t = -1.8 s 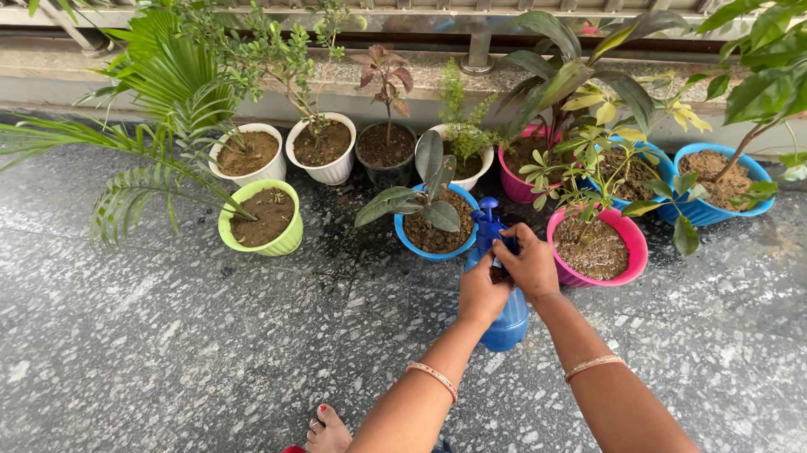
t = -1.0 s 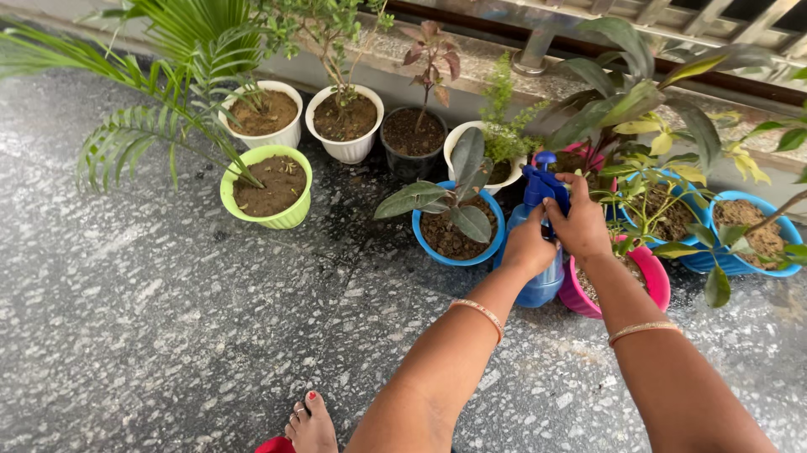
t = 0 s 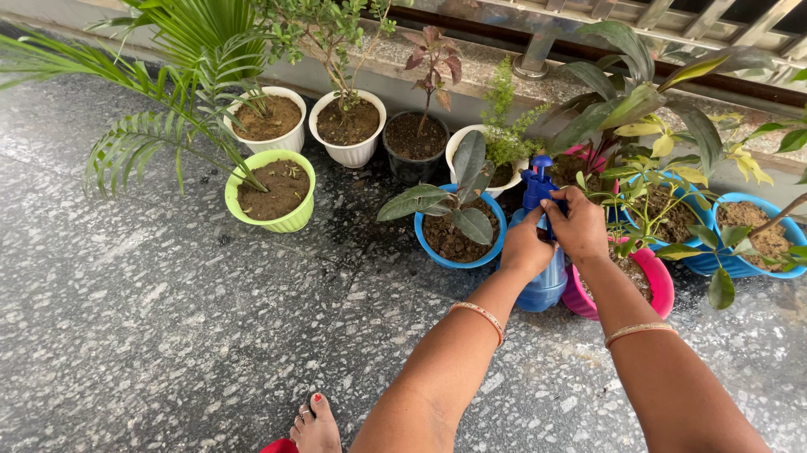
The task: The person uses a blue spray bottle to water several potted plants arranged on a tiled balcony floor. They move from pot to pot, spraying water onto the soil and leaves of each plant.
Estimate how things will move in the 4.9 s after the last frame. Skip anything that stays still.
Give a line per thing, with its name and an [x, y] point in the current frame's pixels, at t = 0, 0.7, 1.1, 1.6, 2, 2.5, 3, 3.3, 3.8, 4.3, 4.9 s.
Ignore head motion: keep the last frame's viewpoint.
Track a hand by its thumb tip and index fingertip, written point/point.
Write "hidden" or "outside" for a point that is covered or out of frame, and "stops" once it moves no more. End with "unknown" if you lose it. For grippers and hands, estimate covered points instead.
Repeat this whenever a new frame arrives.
blue spray bottle: [536, 239] [555, 250] [557, 249] [556, 250] [557, 266] [550, 295] [549, 307] [548, 317] [545, 319] [525, 318] [516, 314]
left hand: [557, 243]/[546, 205] [571, 254]/[574, 218] [568, 255]/[572, 219] [565, 258]/[570, 222] [561, 267]/[568, 234] [548, 284]/[564, 253] [546, 293]/[564, 265] [549, 303]/[566, 274] [551, 308]/[565, 279] [554, 300]/[543, 266] [541, 288]/[535, 268]
right hand: [543, 203]/[555, 195] [579, 214]/[598, 206] [577, 216]/[596, 205] [575, 218]/[593, 212] [576, 230]/[602, 219] [579, 248]/[600, 248] [580, 262]/[602, 262] [580, 269]/[594, 276] [576, 272]/[593, 273] [544, 268]/[551, 266] [534, 267]/[541, 263]

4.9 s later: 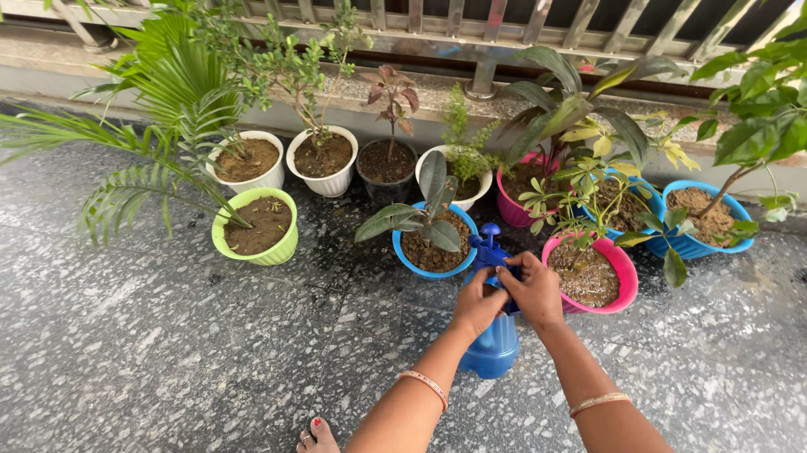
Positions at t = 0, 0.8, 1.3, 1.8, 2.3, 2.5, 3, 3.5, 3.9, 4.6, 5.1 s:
blue spray bottle: [489, 317] [460, 323] [356, 267] [355, 221] [362, 209] [362, 212] [352, 208] [332, 205] [331, 206] [349, 167] [536, 134]
left hand: [507, 288]/[501, 271] [455, 261]/[454, 277] [351, 196]/[357, 220] [351, 171]/[356, 185] [359, 164]/[364, 178] [358, 167]/[364, 179] [340, 158]/[349, 179] [313, 164]/[325, 178] [314, 167]/[324, 177] [336, 136]/[339, 158] [492, 121]/[502, 147]
right hand: [499, 270]/[505, 265] [450, 306]/[466, 257] [379, 275]/[377, 223] [355, 242]/[364, 187] [353, 246]/[358, 199] [353, 246]/[359, 200] [344, 246]/[349, 199] [328, 250]/[333, 204] [327, 251]/[330, 202] [334, 257]/[328, 211] [477, 231]/[488, 209]

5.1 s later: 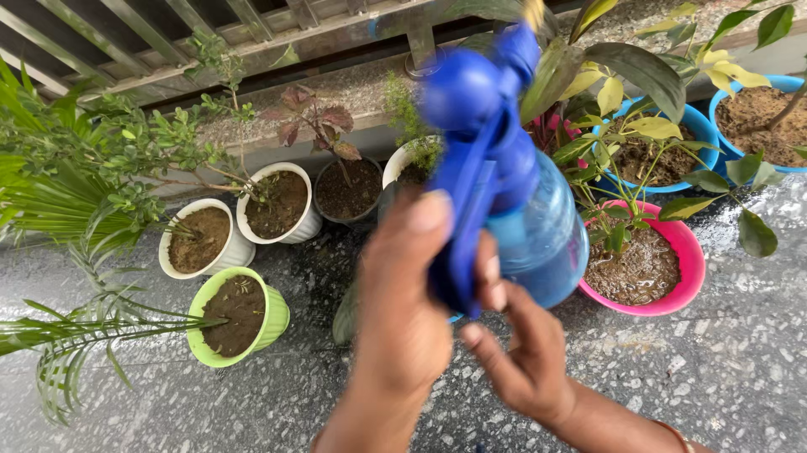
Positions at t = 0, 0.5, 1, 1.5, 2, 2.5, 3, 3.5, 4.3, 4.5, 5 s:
blue spray bottle: [507, 201] [515, 256] [517, 254] [516, 250] [508, 249] [506, 252] [508, 251] [542, 314] [751, 301] [754, 266] [744, 250]
left hand: [424, 211]/[461, 224] [492, 199]/[503, 209] [511, 192]/[516, 210] [511, 191]/[514, 208] [484, 193]/[492, 213] [481, 206]/[487, 218] [484, 210]/[487, 216] [531, 267]/[534, 276] [806, 324]/[799, 293] [777, 298]/[768, 256] [779, 283]/[751, 224]
right hand: [468, 323]/[474, 283] [508, 261]/[496, 258] [513, 259]/[501, 264] [516, 257]/[503, 263] [515, 254]/[505, 254] [519, 251]/[512, 247] [518, 255]/[510, 248] [564, 255]/[549, 284] outside/[784, 285] [785, 232]/[761, 242] [771, 201]/[758, 215]

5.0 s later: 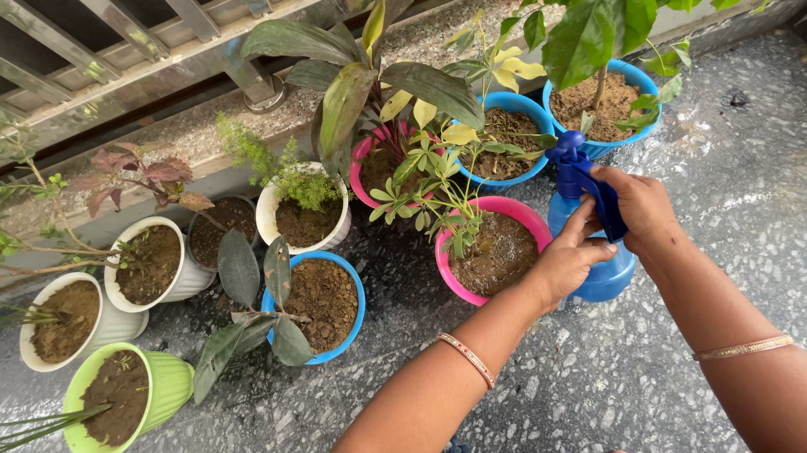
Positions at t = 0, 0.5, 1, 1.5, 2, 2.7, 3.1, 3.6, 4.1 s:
blue spray bottle: [588, 221] [589, 222] [592, 206] [595, 196] [594, 198] [598, 197] [606, 251] [607, 315] [501, 350]
left hand: [614, 249]/[591, 196] [611, 267]/[591, 200] [611, 277]/[612, 222] [617, 275]/[623, 218] [614, 276]/[626, 222] [615, 281]/[612, 216] [621, 306]/[625, 236] [595, 340]/[607, 306] [497, 339]/[509, 341]
right hand: [600, 172]/[595, 186] [597, 175]/[592, 185] [642, 150]/[623, 162] [640, 152]/[628, 159] [644, 150]/[631, 157] [646, 152]/[634, 160] [634, 186]/[623, 195] [594, 252]/[587, 262] [496, 290]/[495, 314]

